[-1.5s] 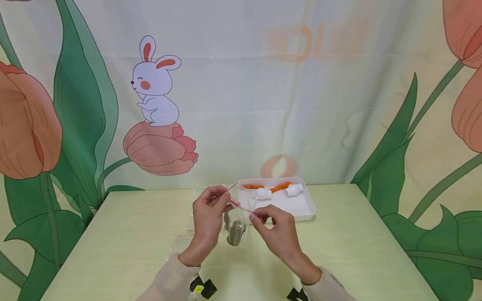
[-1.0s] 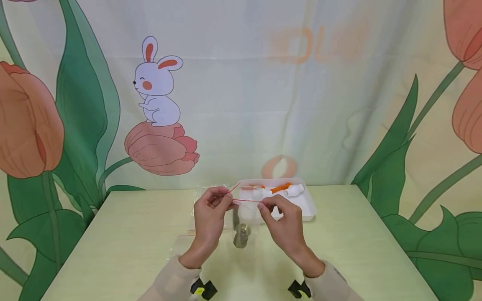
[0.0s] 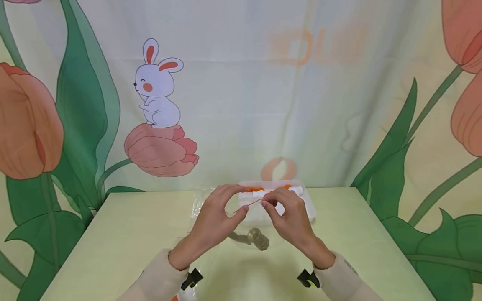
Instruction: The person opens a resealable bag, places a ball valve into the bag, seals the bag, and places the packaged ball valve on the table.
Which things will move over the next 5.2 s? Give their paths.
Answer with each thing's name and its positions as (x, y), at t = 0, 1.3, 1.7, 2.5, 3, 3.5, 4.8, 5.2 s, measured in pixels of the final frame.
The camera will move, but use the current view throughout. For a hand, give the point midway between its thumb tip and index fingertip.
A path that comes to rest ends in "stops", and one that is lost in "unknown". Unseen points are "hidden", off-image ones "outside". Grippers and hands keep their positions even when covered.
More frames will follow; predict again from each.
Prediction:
left hand: (242, 194) (248, 201) (246, 202) (245, 204) (244, 206) (243, 205) (237, 210) (235, 209)

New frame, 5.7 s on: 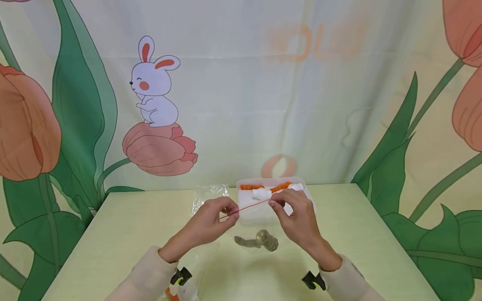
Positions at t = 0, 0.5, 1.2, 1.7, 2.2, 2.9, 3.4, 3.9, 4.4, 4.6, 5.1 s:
clear zip bag containing a metal ball valve: (255, 230) (258, 230) (260, 231) (262, 229) (264, 228) (257, 231) (257, 239) (250, 253) (241, 269) (236, 275) (234, 282)
left hand: (232, 209) (231, 211) (230, 211) (230, 212) (227, 212) (226, 209) (225, 213) (220, 224) (211, 237) (207, 244) (206, 249)
right hand: (261, 197) (264, 196) (267, 195) (270, 195) (271, 194) (274, 198) (275, 207) (272, 219) (265, 232) (262, 240) (258, 243)

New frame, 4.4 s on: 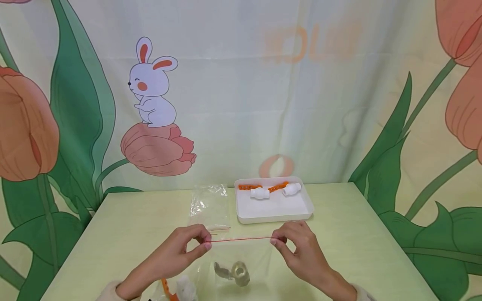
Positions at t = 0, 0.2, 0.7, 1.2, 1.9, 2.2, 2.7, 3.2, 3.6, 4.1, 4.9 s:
clear zip bag containing a metal ball valve: (239, 267) (234, 273) (232, 280) (234, 273) (236, 262) stops
left hand: (210, 236) (205, 242) (204, 248) (208, 232) (211, 221) (212, 223) (211, 222) (207, 215) (206, 211) (202, 210) (198, 223)
right hand: (263, 230) (260, 238) (256, 241) (256, 229) (253, 214) (251, 214) (250, 212) (251, 208) (256, 212) (260, 213) (261, 214)

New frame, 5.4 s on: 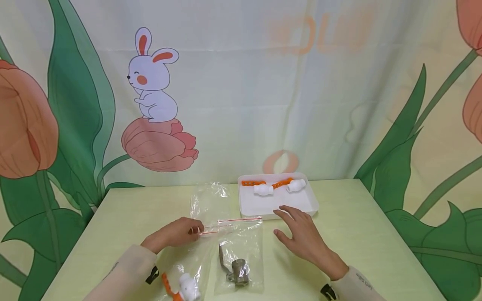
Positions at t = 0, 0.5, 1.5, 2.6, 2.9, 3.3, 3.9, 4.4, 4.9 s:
empty clear zip bag with red strip: (209, 204) (209, 204) (212, 203) (212, 203) (208, 198) (212, 185) (224, 180) (232, 182) (243, 190)
left hand: (200, 226) (200, 218) (208, 206) (207, 199) (208, 189) (208, 178) (215, 176) (222, 176) (231, 183)

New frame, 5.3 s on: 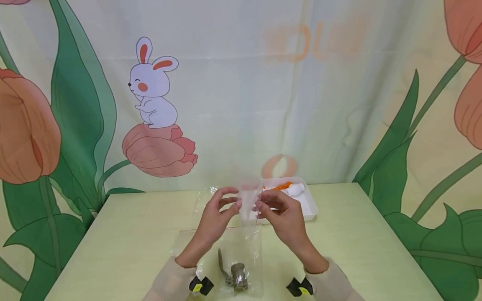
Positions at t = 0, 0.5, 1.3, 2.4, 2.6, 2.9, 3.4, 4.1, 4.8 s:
empty clear zip bag with red strip: (247, 195) (248, 199) (247, 204) (249, 209) (247, 212) (243, 216) (239, 217) (237, 220) (236, 222)
left hand: (235, 192) (241, 197) (239, 201) (227, 206) (228, 208) (228, 208) stops
right hand: (250, 196) (250, 196) (251, 200) (261, 206) (257, 208) (258, 203) (264, 188) (256, 184) (248, 178)

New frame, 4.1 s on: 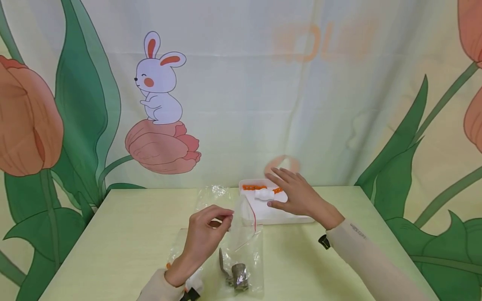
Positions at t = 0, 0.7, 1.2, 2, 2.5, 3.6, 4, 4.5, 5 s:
white ball valve with orange handle: (264, 194) (264, 194) (264, 194) (264, 194) (263, 197) (262, 203) (263, 203) (268, 195) (275, 187)
right hand: (260, 185) (251, 178) (251, 182) (253, 190) (254, 194) (249, 196) (254, 198) (256, 191) (262, 184)

